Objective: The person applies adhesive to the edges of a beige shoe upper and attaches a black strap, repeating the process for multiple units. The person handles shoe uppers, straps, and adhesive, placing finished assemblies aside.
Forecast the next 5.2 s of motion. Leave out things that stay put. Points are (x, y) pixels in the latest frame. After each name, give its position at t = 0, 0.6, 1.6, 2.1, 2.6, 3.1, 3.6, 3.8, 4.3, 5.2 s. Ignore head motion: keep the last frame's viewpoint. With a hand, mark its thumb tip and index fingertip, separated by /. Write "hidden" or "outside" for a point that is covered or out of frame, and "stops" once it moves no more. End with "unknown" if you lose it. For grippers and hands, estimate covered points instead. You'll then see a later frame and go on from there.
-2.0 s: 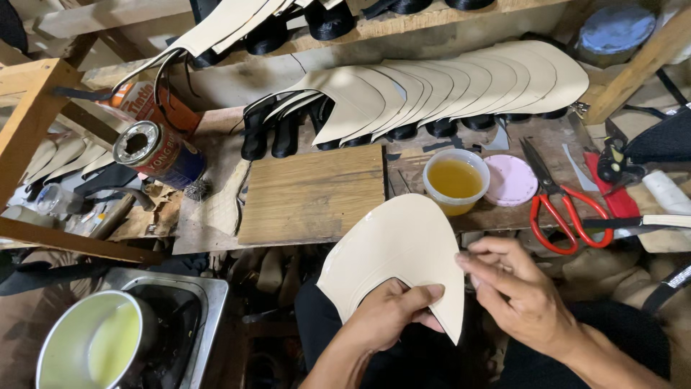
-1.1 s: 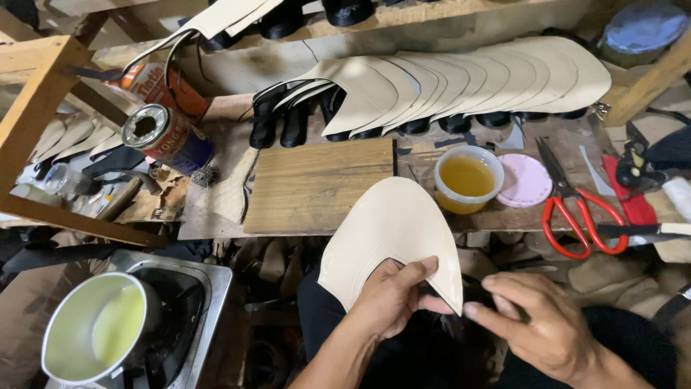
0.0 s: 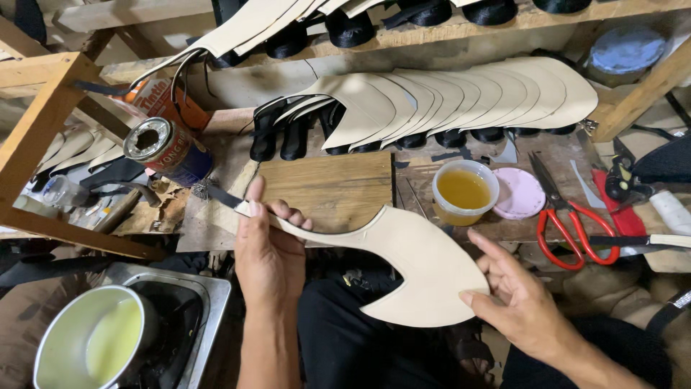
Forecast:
beige and black shoe upper with rhinestone strap: (419, 259) (386, 266) (485, 321) (485, 323) (484, 306) (526, 295) (544, 281) (589, 279) outside outside
left hand: (253, 202)/(263, 176) (384, 216)/(402, 203) (486, 249)/(507, 225) (490, 256)/(505, 225) (474, 239)/(491, 214) (487, 246)/(501, 196) (500, 264)/(507, 262) (525, 265)/(520, 226) (551, 280)/(567, 258) (570, 329)/(592, 309)
right hand: (465, 298)/(470, 236) (469, 215)/(480, 207) (521, 244)/(508, 228) (552, 232)/(529, 210) (535, 274)/(535, 230) (532, 307)/(548, 242) (594, 316)/(599, 243) (650, 318)/(684, 253) outside outside

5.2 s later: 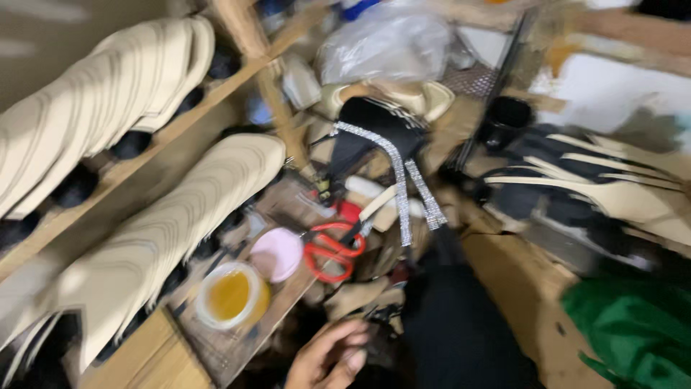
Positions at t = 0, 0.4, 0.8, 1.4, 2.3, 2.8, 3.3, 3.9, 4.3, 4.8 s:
beige and black shoe upper with rhinestone strap: (376, 132) (376, 132) (361, 131) (363, 126) outside outside outside outside outside outside
left hand: (356, 358)/(356, 327) outside/(330, 357) outside/(290, 386) outside/(289, 374) outside outside outside outside outside outside
right hand: (643, 184)/(672, 150) (426, 217)/(416, 189) (384, 158)/(387, 115) (388, 142)/(380, 101) (210, 359)/(194, 316) (225, 357)/(240, 350) outside outside outside outside

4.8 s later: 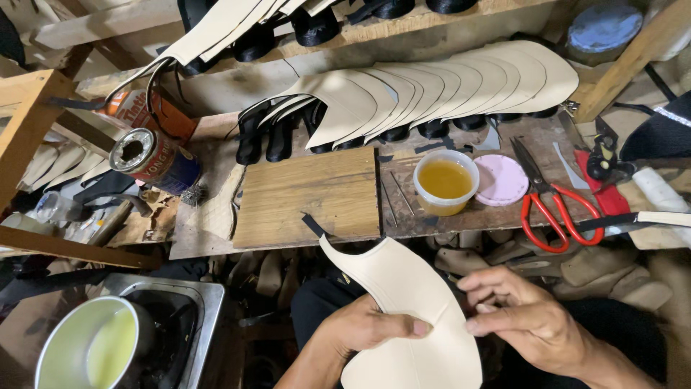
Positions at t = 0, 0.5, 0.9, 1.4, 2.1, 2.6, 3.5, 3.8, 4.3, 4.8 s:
beige and black shoe upper with rhinestone strap: (423, 313) (423, 304) (416, 306) (409, 286) (382, 275) (369, 267) (378, 252) (387, 254) (364, 242) (383, 233)
left hand: (423, 331)/(438, 313) (430, 322)/(436, 305) (424, 331)/(435, 307) (414, 306)/(427, 284) (393, 291)/(399, 272) (385, 279)/(393, 262) (394, 263)/(400, 245) (419, 283)/(422, 274) (396, 266)/(407, 257) (414, 260)/(425, 245)
right hand: (480, 326)/(466, 323) (489, 322)/(476, 293) (486, 312)/(463, 303) (499, 306)/(477, 302) (442, 222)/(447, 186) (428, 217)/(439, 178) (471, 284)/(456, 279) (461, 268)/(454, 239) (440, 209)/(452, 196) (466, 259)/(440, 242)

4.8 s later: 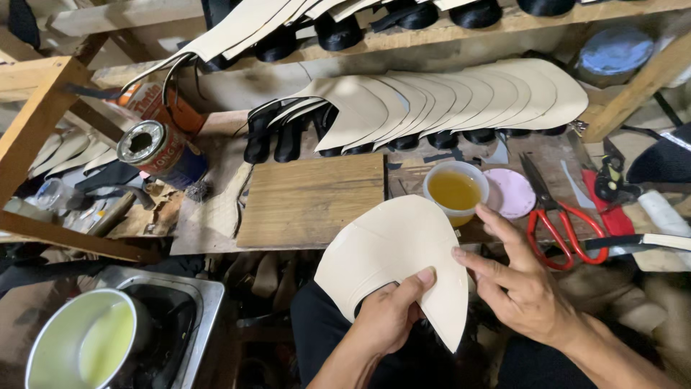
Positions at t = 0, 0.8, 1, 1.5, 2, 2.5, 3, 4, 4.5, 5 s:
beige and black shoe upper with rhinestone strap: (395, 242) (390, 231) (382, 231) (391, 239) (445, 252) (326, 309) (389, 297) (457, 335) (443, 323) (474, 313)
left hand: (426, 272)/(437, 257) (429, 271)/(444, 269) (424, 264)/(441, 265) (432, 279)/(449, 280) (337, 245)/(356, 229) (237, 214)/(260, 193) (370, 217)/(393, 204) (455, 249)/(473, 218) (428, 237)/(448, 215) (375, 190)/(399, 166)
right hand: (479, 274)/(454, 255) (478, 299)/(461, 278) (483, 304)/(464, 292) (495, 277)/(480, 257) (484, 273)/(494, 202) (457, 244)/(461, 211) (460, 209)/(473, 211) (506, 240)/(479, 220) (502, 277)/(494, 233) (499, 328)/(514, 262)

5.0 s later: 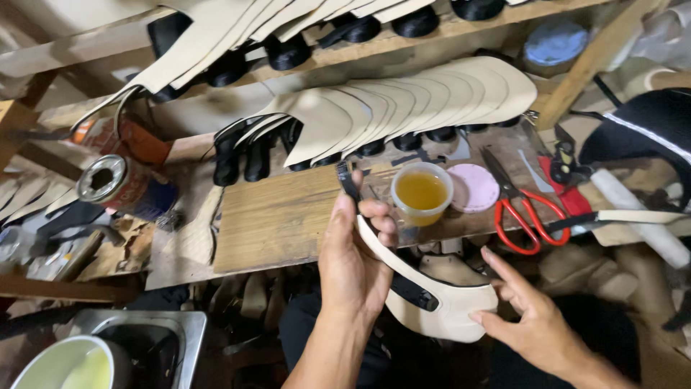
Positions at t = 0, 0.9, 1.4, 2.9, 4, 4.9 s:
beige and black shoe upper with rhinestone strap: (448, 309) (662, 330) outside hidden hidden hidden
beige and black shoe upper with rhinestone strap: (642, 130) (642, 130) (642, 130) (642, 147) (422, 290) (397, 324)
left hand: (337, 202)/(359, 176) (553, 310)/(547, 258) (524, 357)/(543, 334) (483, 278)/(488, 263) (408, 244)/(406, 231) (363, 275)/(378, 280)
right hand: (477, 320)/(484, 254) outside outside outside (484, 188)/(483, 151) (428, 201)/(441, 195)

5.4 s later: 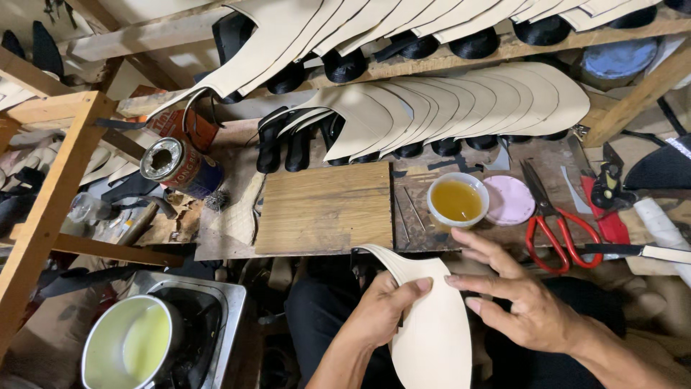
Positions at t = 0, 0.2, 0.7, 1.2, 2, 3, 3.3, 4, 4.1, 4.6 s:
beige and black shoe upper with rhinestone strap: (434, 326) (445, 335) (445, 327) (438, 322) (427, 323) (421, 318) (414, 314) (417, 313) (423, 315) (414, 305)
left hand: (427, 284)/(439, 281) (441, 296)/(454, 291) (431, 278)/(445, 276) (439, 317)/(439, 288) (424, 310)/(434, 285) (423, 325)/(428, 310) (416, 321)/(424, 305) (418, 321)/(428, 300) (424, 326)/(434, 304) (408, 307)/(419, 292)
right hand: (474, 306)/(447, 282) (478, 295)/(450, 278) (481, 305)/(462, 298) (473, 274)/(464, 249) (467, 302)/(440, 285) (443, 242)/(450, 202) (448, 234)/(458, 209) (477, 312)/(455, 302) (473, 312)/(449, 298) (476, 318)/(464, 317)

